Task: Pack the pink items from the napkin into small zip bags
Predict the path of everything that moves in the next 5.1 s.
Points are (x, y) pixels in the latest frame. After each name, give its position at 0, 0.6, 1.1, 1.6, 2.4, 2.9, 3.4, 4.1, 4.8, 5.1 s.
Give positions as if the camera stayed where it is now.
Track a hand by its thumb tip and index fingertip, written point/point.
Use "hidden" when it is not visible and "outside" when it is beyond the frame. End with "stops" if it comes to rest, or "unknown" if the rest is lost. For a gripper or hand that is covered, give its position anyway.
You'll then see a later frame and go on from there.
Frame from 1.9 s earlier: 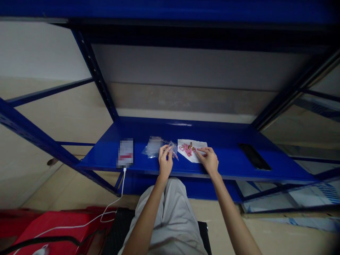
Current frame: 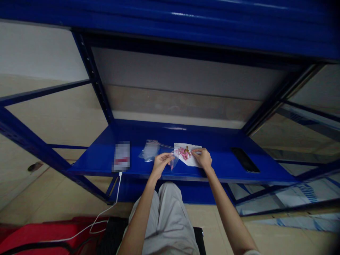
small pink piece: (192, 152) (175, 153) hidden hidden hidden hidden hidden hidden hidden hidden
small pink piece: hidden hidden hidden (190, 156) (182, 151) (177, 154) (176, 155) hidden hidden hidden
right hand: (193, 152)/(194, 151) (176, 153)/(178, 156) (176, 160)/(176, 162) (192, 157)/(192, 157) (185, 150)/(184, 150) (178, 155)/(176, 157) (177, 154)/(183, 163) (179, 153)/(178, 153) (176, 153)/(174, 152) (175, 157)/(174, 154)

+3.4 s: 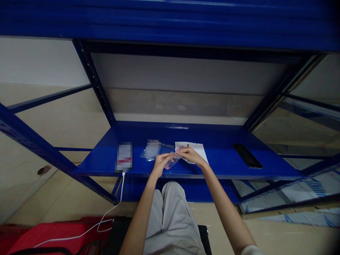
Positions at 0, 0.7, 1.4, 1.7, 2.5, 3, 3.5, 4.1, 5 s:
right hand: (177, 152)/(183, 160) (179, 151)/(178, 152) (176, 151)/(175, 150) (175, 155)/(175, 153) (179, 154)/(178, 153) (178, 155)/(176, 155) stops

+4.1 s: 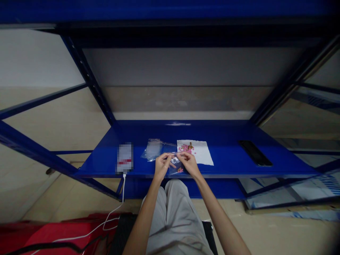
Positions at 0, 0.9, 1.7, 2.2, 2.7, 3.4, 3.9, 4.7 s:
small clear zip bag: (176, 164) (175, 164) (177, 165) (179, 156) (179, 163) stops
left hand: (172, 155)/(174, 156) (172, 155)/(173, 156) (173, 156)/(173, 156) (185, 163)/(182, 154) (175, 155)/(174, 155) (174, 156)/(173, 157) (175, 157)/(175, 157) (174, 156)/(175, 158)
right hand: (177, 156)/(176, 156) (180, 155)/(176, 156) (180, 154)/(178, 155) (186, 154)/(177, 155) (180, 156)/(177, 153) stops

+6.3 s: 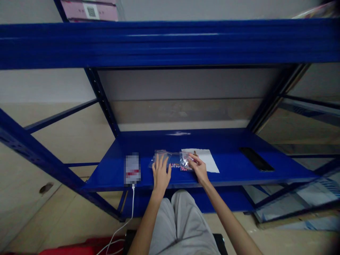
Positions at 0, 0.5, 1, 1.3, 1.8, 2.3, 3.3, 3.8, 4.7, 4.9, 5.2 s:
small clear zip bag: (186, 161) (179, 161) (175, 160) (178, 162) (178, 162) (178, 162) (178, 162) (178, 162) hidden hidden hidden
small clear zip bag: hidden (160, 159) (160, 159) (161, 159) (181, 161) (180, 160) (182, 158) (180, 161) (178, 158) stops
left hand: (169, 166)/(169, 158) (161, 162)/(161, 157) (159, 163)/(159, 156) (161, 166)/(163, 161) (178, 166)/(178, 158) (174, 167)/(171, 160) (191, 164)/(188, 168) (182, 168)/(184, 173) (184, 166)/(185, 168) stops
right hand: (189, 160)/(189, 154) (183, 159)/(183, 152) (176, 159)/(175, 155) (180, 163)/(179, 156) (193, 159)/(189, 161) (191, 160)/(186, 159) (189, 163)/(188, 164) (186, 168)/(183, 171) (186, 166)/(184, 166) stops

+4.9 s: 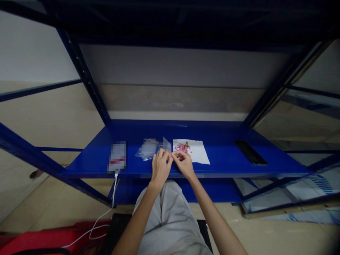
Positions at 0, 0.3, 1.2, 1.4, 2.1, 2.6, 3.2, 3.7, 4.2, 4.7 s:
small clear zip bag: (167, 146) (167, 146) (170, 152) (170, 149) (169, 155) (168, 153) (169, 154) (174, 154) (171, 152) (171, 154)
left hand: (170, 155)/(171, 157) (170, 155)/(170, 157) (171, 157)/(171, 161) (171, 157)/(171, 163) (173, 160)/(171, 147) (170, 156)/(167, 146) (171, 157)/(168, 148) (177, 158)/(173, 148) (174, 156)/(172, 147) (174, 157)/(173, 148)
right hand: (172, 155)/(171, 155) (172, 155)/(171, 155) (175, 154)/(178, 155) (175, 154)/(179, 158) (173, 156)/(172, 153) (191, 152)/(192, 151) (193, 153)/(194, 153) (194, 152)/(194, 153) (190, 152)/(191, 152) (192, 153)/(191, 151)

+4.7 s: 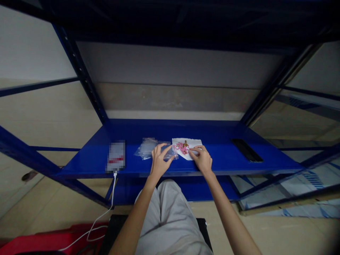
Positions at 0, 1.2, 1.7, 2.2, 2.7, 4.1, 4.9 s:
small pink piece: hidden hidden (188, 148) (180, 150) hidden hidden hidden
left hand: (174, 156)/(172, 147) (172, 154)/(170, 146) (170, 153)/(168, 144) (173, 155)/(171, 146) (165, 150)/(165, 144) (170, 153)/(170, 147) (161, 148)/(161, 147)
right hand: (191, 151)/(190, 150) (189, 149)/(187, 147) (190, 147)/(190, 147) (182, 150)/(182, 149) (189, 145)/(188, 144) (174, 149)/(172, 147) (189, 152)/(189, 150)

